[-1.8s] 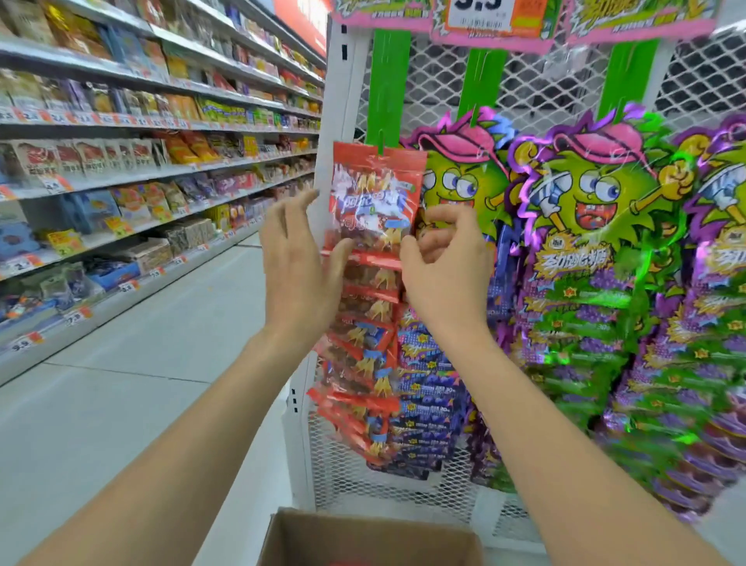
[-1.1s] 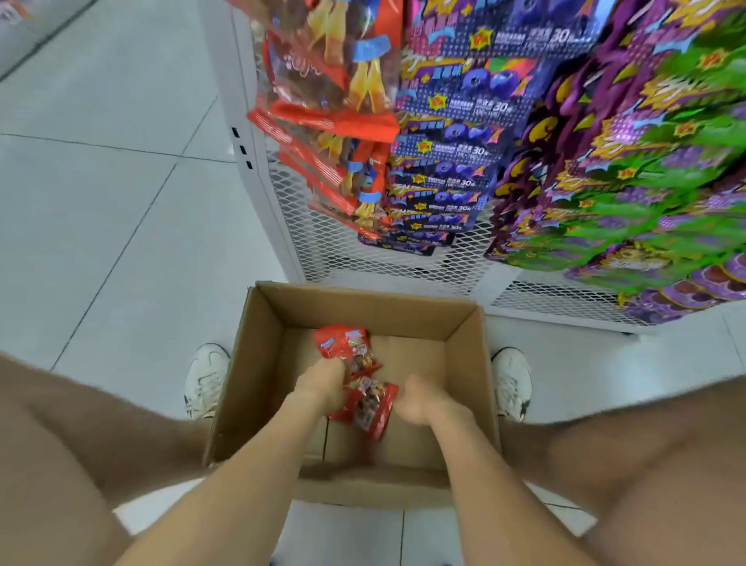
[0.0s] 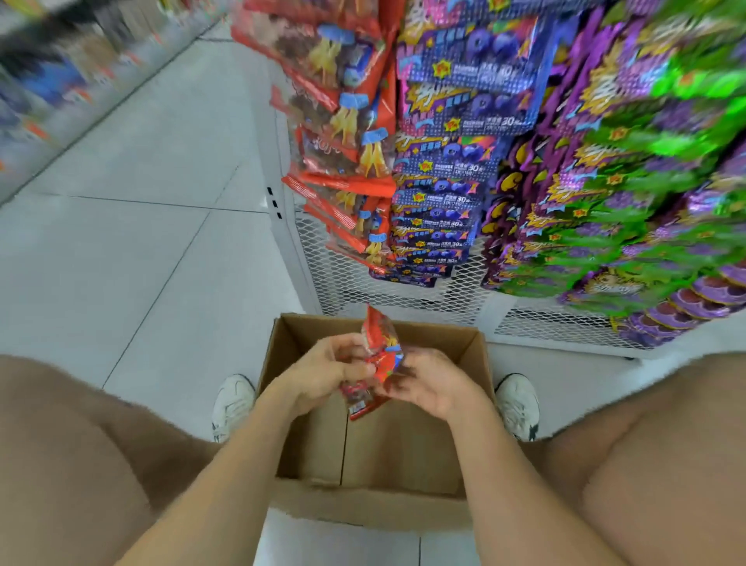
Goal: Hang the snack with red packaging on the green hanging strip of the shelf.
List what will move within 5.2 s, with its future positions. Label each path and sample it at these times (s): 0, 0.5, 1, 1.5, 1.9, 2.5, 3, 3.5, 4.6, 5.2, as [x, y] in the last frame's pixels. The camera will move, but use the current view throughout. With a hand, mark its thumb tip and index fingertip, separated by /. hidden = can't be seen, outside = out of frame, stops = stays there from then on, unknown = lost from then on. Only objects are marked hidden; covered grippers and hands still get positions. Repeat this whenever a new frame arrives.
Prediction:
red snack packet: [381, 344] [336, 295] outside hidden hidden hidden hidden hidden hidden hidden
red snack packet: [362, 400] [362, 400] [362, 400] hidden hidden hidden hidden [370, 383] [376, 361] [367, 85]
left hand: [372, 378]/[377, 358] [331, 304]/[329, 292] [267, 109]/[283, 55] unknown
right hand: [393, 367]/[382, 360] [381, 295]/[376, 294] outside unknown

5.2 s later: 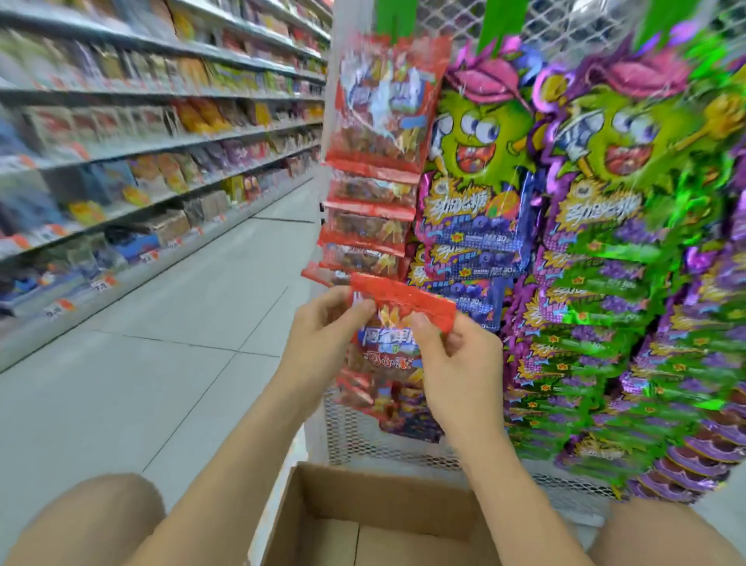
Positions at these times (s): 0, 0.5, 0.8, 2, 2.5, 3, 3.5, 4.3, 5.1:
red snack packet: [396, 333] [421, 78] [404, 46] [407, 50] [405, 76] [400, 90] [398, 81] stops
left hand: [367, 309]/[375, 305] outside/[372, 15] outside outside outside outside/[355, 9] [354, 114]/[337, 84] [345, 283]/[356, 276] [353, 293]/[348, 265]
right hand: [418, 313]/[410, 322] outside/[474, 26] outside outside outside/[437, 3] [410, 4]/[423, 24] [426, 95]/[469, 59] [389, 307]/[406, 293] [403, 291]/[408, 291]

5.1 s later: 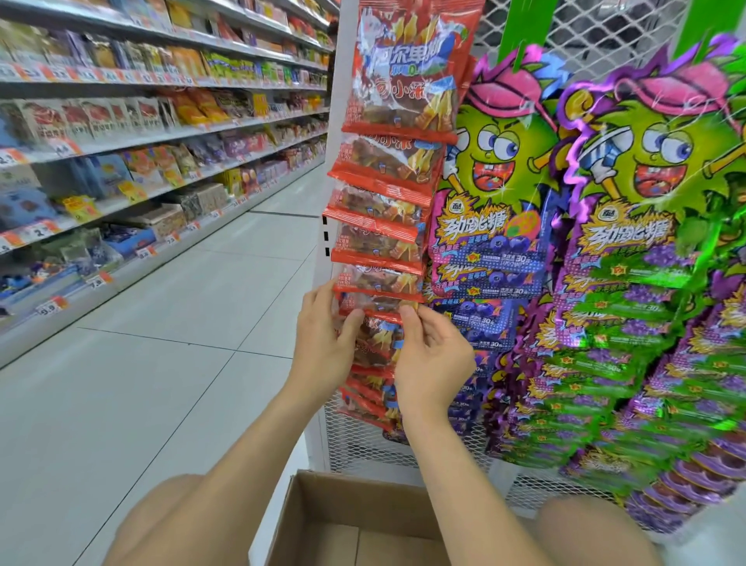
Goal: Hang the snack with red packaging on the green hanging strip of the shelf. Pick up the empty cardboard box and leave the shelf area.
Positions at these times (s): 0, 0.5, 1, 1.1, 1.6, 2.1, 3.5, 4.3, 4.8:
open cardboard box: [364, 525] [364, 525] [364, 525] [364, 525] [364, 525] [364, 525] [364, 525] outside [328, 462]
left hand: [356, 307]/[352, 277] [349, 314]/[349, 300] [373, 365]/[349, 332] [373, 364]/[349, 327] [361, 359]/[350, 342] [356, 361]/[342, 342] [354, 433]/[348, 423] outside [199, 554]/[191, 545]
right hand: [410, 306]/[415, 306] [404, 335]/[408, 333] [399, 359]/[410, 351] [395, 356]/[405, 352] [395, 358]/[398, 363] [399, 378]/[408, 378] [402, 429]/[405, 418] outside outside/[492, 561]

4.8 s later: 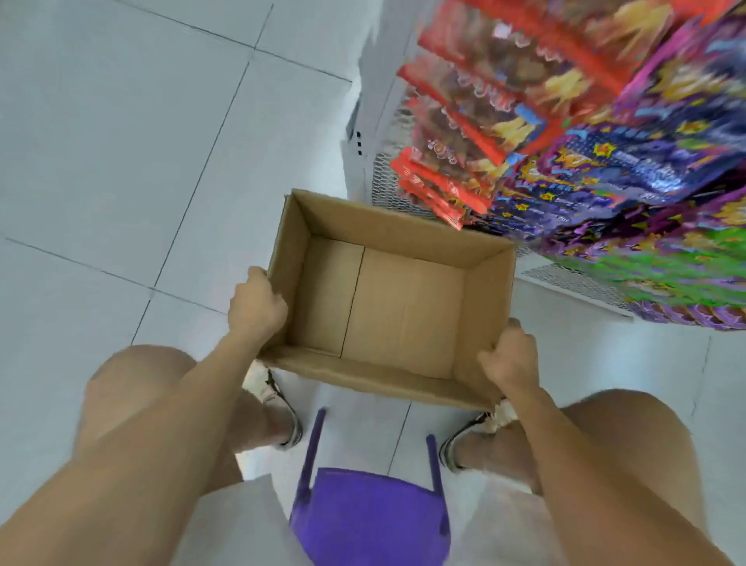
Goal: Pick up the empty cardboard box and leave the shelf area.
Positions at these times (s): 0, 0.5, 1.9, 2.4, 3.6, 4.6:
open cardboard box: [390, 303] hidden hidden hidden outside outside
left hand: [270, 297]/[262, 289] outside outside outside outside outside
right hand: [487, 355]/[501, 340] [161, 183]/[189, 194] outside outside outside outside

